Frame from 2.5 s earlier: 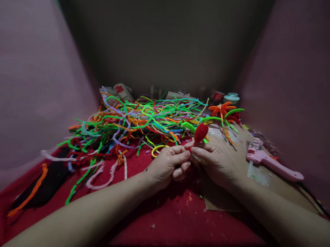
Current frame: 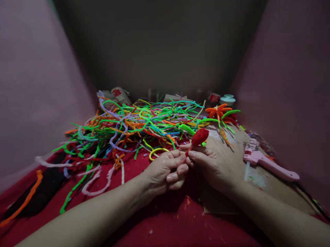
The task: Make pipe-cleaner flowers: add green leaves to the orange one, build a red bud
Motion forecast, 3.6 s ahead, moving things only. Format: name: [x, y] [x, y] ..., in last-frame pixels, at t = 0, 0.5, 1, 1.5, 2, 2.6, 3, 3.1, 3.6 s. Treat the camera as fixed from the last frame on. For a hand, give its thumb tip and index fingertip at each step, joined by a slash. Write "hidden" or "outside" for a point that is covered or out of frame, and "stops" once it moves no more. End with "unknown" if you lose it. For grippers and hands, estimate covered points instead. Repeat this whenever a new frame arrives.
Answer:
red pipe-cleaner flower bud: [200, 137] [200, 139] [204, 144] [204, 140] [205, 140] [204, 135] [200, 133] [200, 133] [197, 134]
left hand: [187, 155]/[190, 158] [189, 156]/[193, 160] [193, 165]/[193, 167] [189, 157]/[188, 166] [186, 158]/[187, 168] [191, 155]/[190, 166] [187, 155]/[189, 165] [187, 156]/[189, 165] [184, 154]/[193, 163]
right hand: [189, 154]/[182, 152] [189, 154]/[185, 159] [192, 160]/[183, 152] [191, 151]/[186, 152] [190, 150]/[189, 153] [194, 153]/[187, 149] [192, 152]/[184, 147] [191, 152]/[183, 148] [191, 151]/[185, 151]

